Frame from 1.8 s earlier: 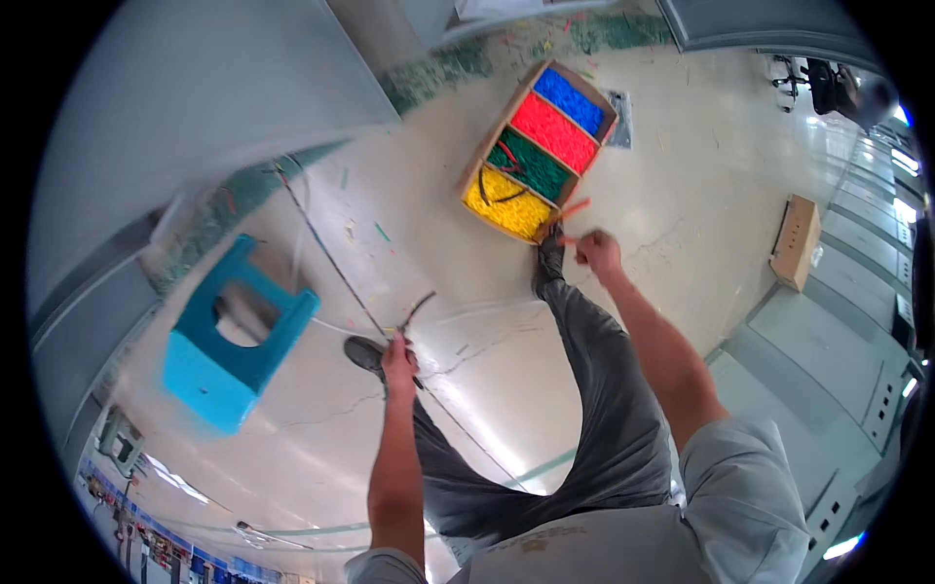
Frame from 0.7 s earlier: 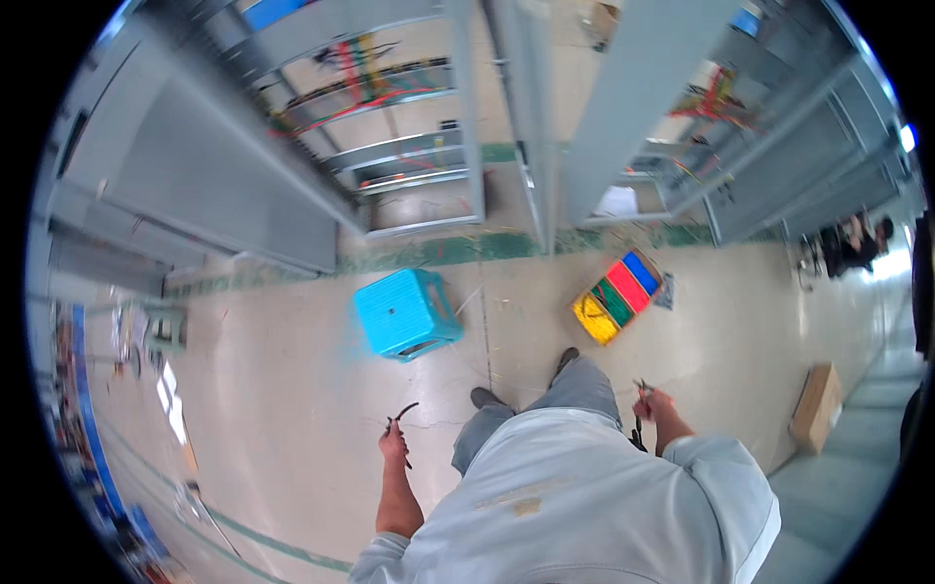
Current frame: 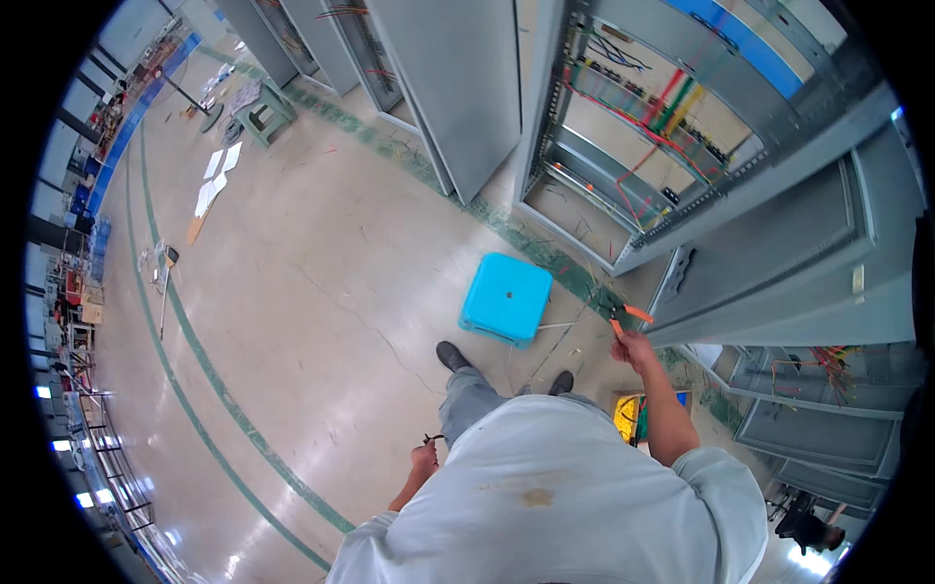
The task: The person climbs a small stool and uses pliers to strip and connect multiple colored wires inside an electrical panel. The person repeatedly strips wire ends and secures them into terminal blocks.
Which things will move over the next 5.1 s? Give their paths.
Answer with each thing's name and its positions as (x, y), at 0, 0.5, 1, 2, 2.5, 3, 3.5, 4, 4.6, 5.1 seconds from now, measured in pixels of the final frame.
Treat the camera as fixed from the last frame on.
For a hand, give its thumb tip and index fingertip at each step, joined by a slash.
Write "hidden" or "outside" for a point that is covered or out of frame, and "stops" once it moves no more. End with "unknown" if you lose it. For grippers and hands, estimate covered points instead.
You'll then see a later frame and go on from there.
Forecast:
orange-handled wire stripper: (621, 317) (593, 358) (451, 234) (370, 153) (362, 153) (353, 123) (346, 121) (365, 101) (354, 130) (369, 86)
black-handled cutting pliers: (431, 444) (333, 346) (365, 409) (261, 260) (241, 190) (260, 147) (274, 125) (281, 105) (337, 91) (360, 83)
left hand: (437, 435)/(436, 446) (335, 343)/(338, 355) (366, 397)/(368, 407) (263, 253)/(262, 263) (243, 188)/(240, 196) (261, 146)/(256, 155) (273, 128)/(273, 131) (278, 108)/(276, 109) (328, 92)/(324, 96) (359, 87)/(355, 90)
right hand: (620, 334)/(616, 338) (597, 368)/(592, 375) (480, 256)/(479, 264) (391, 184)/(389, 190) (374, 181)/(372, 189) (360, 155)/(360, 163) (342, 150)/(348, 160) (365, 130)/(370, 138) (351, 154)/(355, 159) (371, 112)/(371, 117)

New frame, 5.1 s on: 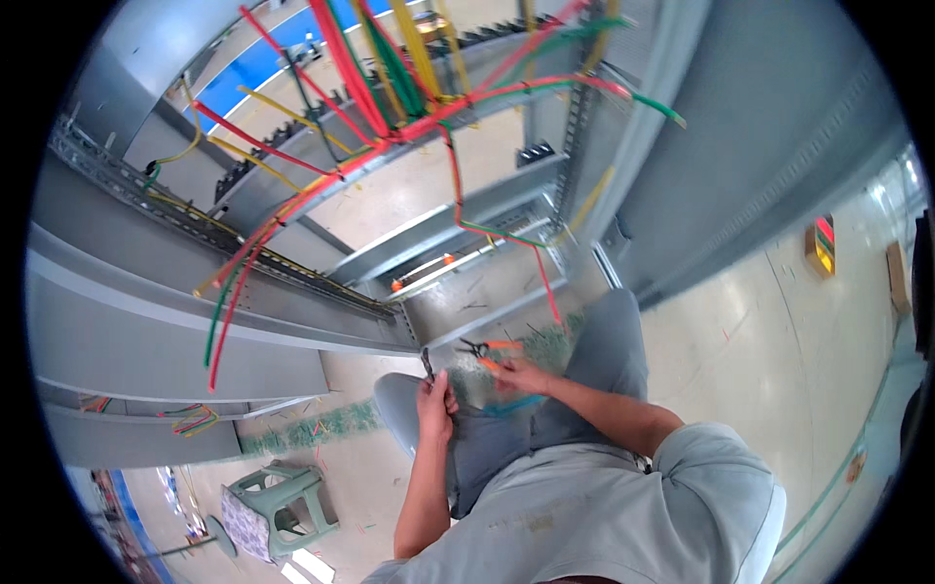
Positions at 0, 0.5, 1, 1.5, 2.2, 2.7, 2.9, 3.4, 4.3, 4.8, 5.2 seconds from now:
orange-handled wire stripper: (488, 352) (529, 399) (593, 268) (580, 242) (515, 193) (533, 160) (539, 160) stops
black-handled cutting pliers: (428, 368) (478, 375) (392, 386) (424, 353) (406, 366) (407, 367) (412, 364) (478, 375) (608, 321) (580, 323) (578, 319)
red wire: (548, 285) (548, 285) (548, 285) (548, 285) (548, 285) (548, 285) (548, 285) (548, 285) (526, 194) (522, 155) (523, 149)
green wire: (526, 239) (526, 239) (526, 239) (526, 239) (526, 239) (526, 239) (526, 239) (526, 239) (520, 183) (523, 147) (557, 171)
left hand: (442, 373)/(440, 384) (489, 380)/(483, 384) (391, 399)/(399, 397) (419, 370)/(426, 368) (408, 382)/(415, 379) (410, 381)/(416, 378) (415, 379)/(420, 376) (470, 381)/(480, 388) (535, 204)/(534, 197) (532, 171)/(535, 172) (530, 166)/(535, 162)
right hand: (493, 373)/(496, 378) (529, 398)/(530, 405) (558, 265)/(556, 269) (562, 259)/(562, 260) (488, 203)/(487, 208) (515, 158)/(522, 164) (515, 166)/(534, 171) (489, 374)/(474, 370) (597, 309)/(587, 320) (563, 327)/(562, 322) (569, 329)/(563, 319)

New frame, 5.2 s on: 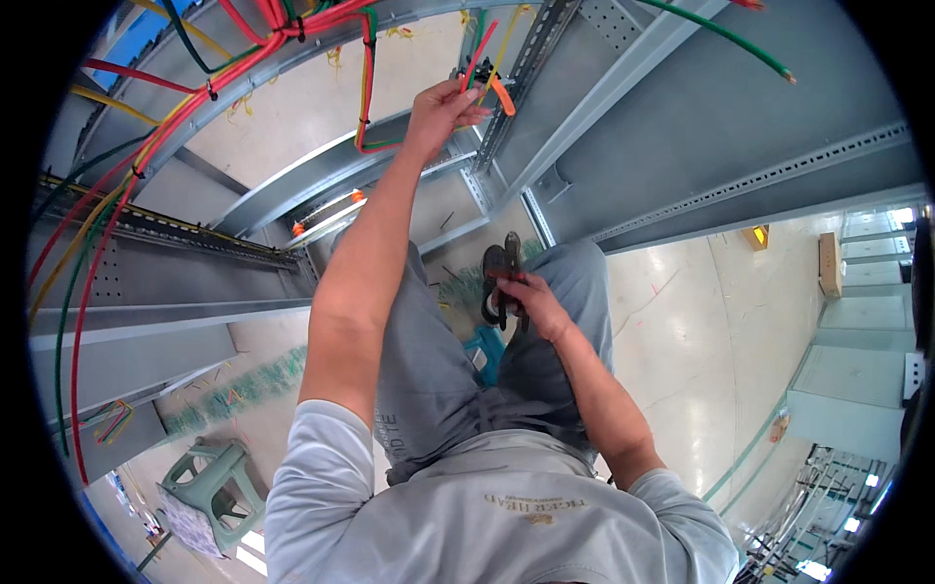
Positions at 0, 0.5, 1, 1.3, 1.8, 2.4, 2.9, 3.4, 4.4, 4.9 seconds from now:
black-handled cutting pliers: (511, 273) (482, 166) (472, 155) (461, 107) (458, 94) (458, 101) (492, 102) (484, 96) (481, 198) (550, 86)
red wire: (473, 64) (457, 68) (467, 60) (479, 53) (470, 44) (477, 51) (438, 144) (497, 47) (492, 91) (495, 108)
green wire: (476, 38) (476, 38) (476, 38) (476, 38) (476, 38) (476, 38) (476, 38) (476, 38) (476, 38) (517, 66)
left hand: (474, 89)/(480, 86) (462, 80)/(465, 79) (448, 71)/(465, 80) (451, 81)/(468, 82) (438, 77)/(461, 78) (439, 89)/(463, 79) (473, 86)/(488, 72) (471, 85)/(483, 78) (476, 91)/(478, 88) (498, 122)/(506, 112)
right hand: (502, 285)/(493, 271) (481, 179)/(448, 169) (471, 167)/(433, 155) (471, 114)/(432, 106) (472, 90)/(432, 95) (465, 95)/(419, 98) (502, 82)/(451, 92) (519, 85)/(450, 88) (454, 206)/(458, 209) (519, 87)/(523, 86)

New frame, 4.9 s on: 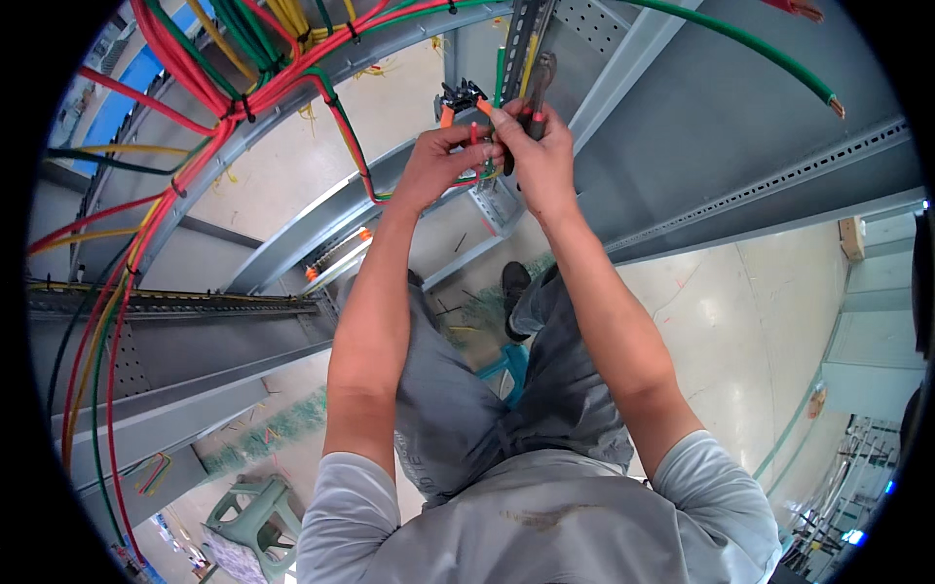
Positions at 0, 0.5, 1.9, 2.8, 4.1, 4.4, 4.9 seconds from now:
black-handled cutting pliers: (533, 105) (504, 207) (482, 191) (481, 195) (545, 123) (529, 130) (565, 162)
red wire: (475, 146) (476, 143) hidden hidden (474, 157) (491, 156) (495, 172)
green wire: (498, 85) (471, 98) (480, 128) (478, 143) (484, 154) (497, 153) (493, 223)
yellow wire: (527, 67) (527, 67) (527, 67) (527, 67) (526, 107) (506, 125) (509, 143)
left hand: (486, 150)/(495, 137) (492, 145)/(502, 130) (484, 156)/(506, 144) (474, 135)/(505, 150) (494, 161)/(495, 144) (504, 170)/(506, 171) (516, 176)/(532, 173)
right hand: (501, 113)/(505, 110) (510, 215)/(469, 208) (511, 201)/(446, 191) (509, 208)/(449, 196) (517, 125)/(521, 123) (506, 137)/(503, 147) (563, 188)/(555, 161)

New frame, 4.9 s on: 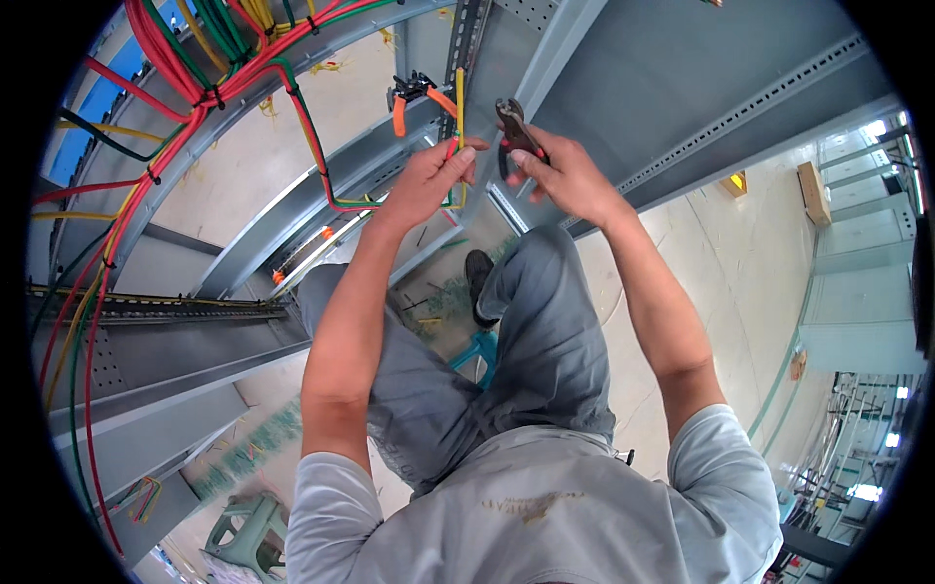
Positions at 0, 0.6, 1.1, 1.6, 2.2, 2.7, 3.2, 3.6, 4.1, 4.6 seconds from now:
black-handled cutting pliers: (516, 136) (520, 166) (493, 174) (493, 168) (536, 240) (555, 301) (605, 298) (606, 344) (634, 437) (536, 369)
red wire: (450, 152) (441, 180) (452, 182) (455, 181) (436, 173) (393, 211) stops
green wire: (450, 193) (445, 232) (442, 240) (445, 236) (448, 226) (451, 217) (451, 217) hidden hidden hidden
yellow wire: (460, 117) (447, 148) (463, 142) (471, 142) (458, 171) (471, 176) stops
bunch of red, green and yellow wires: (75, 365) (75, 365) (75, 365) (75, 365) (75, 365) (75, 365) (75, 365) (51, 315) hidden hidden
left hand: (470, 152)/(485, 150) (460, 177)/(482, 196) (470, 184)/(487, 201) (473, 185)/(488, 198) (456, 168)/(465, 167) (412, 241)/(387, 196) (204, 304)/(196, 289) (88, 250)/(88, 270) (51, 224)/(49, 232) unknown
right hand: (515, 158)/(506, 136) (543, 196)/(506, 139) (527, 187)/(481, 139) (516, 174)/(502, 144) (521, 246)/(530, 255) (546, 304)/(524, 295) (597, 302)/(566, 297) (607, 357)/(551, 344) (634, 484)/(554, 444) (530, 427)/(472, 398)

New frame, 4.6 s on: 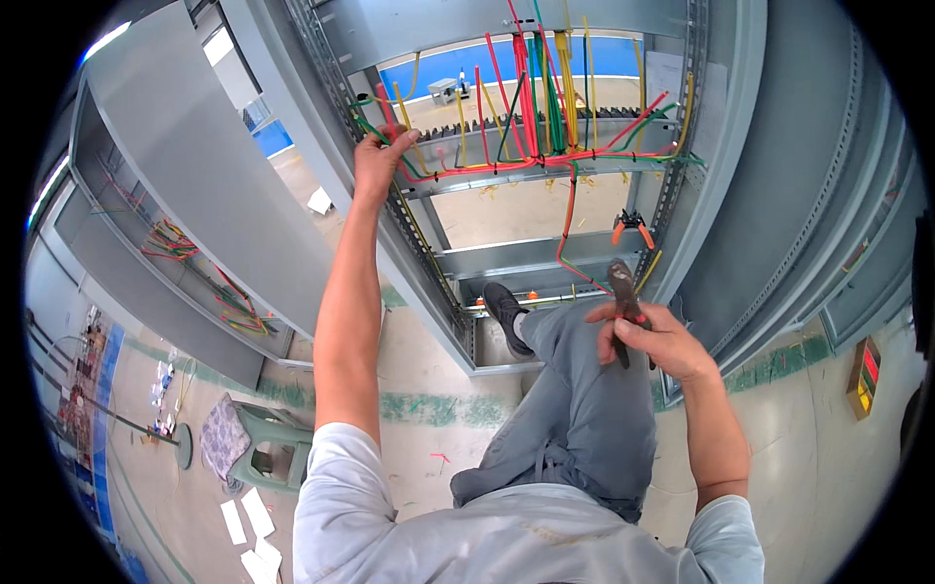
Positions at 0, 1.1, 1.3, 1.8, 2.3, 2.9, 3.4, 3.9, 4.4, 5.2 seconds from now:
black-handled cutting pliers: (630, 307) (497, 222) (430, 213) (428, 137) (427, 147) (434, 146) (431, 148) (411, 150) (416, 171) (413, 187)
bunch of red, green and yellow wires: (389, 121) (380, 117) (380, 112) (378, 110) (379, 108) (376, 107) (375, 105) (372, 131) (377, 162) (377, 176)
left hand: (415, 133)/(407, 134) (410, 113)/(409, 105) (412, 110)/(414, 102) (411, 108)/(413, 104) (415, 106)/(414, 100) (408, 103)/(413, 102) (408, 101)/(413, 103) (404, 126)/(409, 117) (412, 157)/(418, 146) (415, 169)/(421, 164)
right hand: (616, 324)/(594, 325) (495, 238)/(503, 229) (425, 226)/(430, 236) (414, 139)/(425, 153) (415, 151)/(426, 164) (423, 150)/(430, 161) (418, 152)/(430, 164) (413, 141)/(394, 170) (430, 157)/(398, 189) (422, 174)/(393, 197)

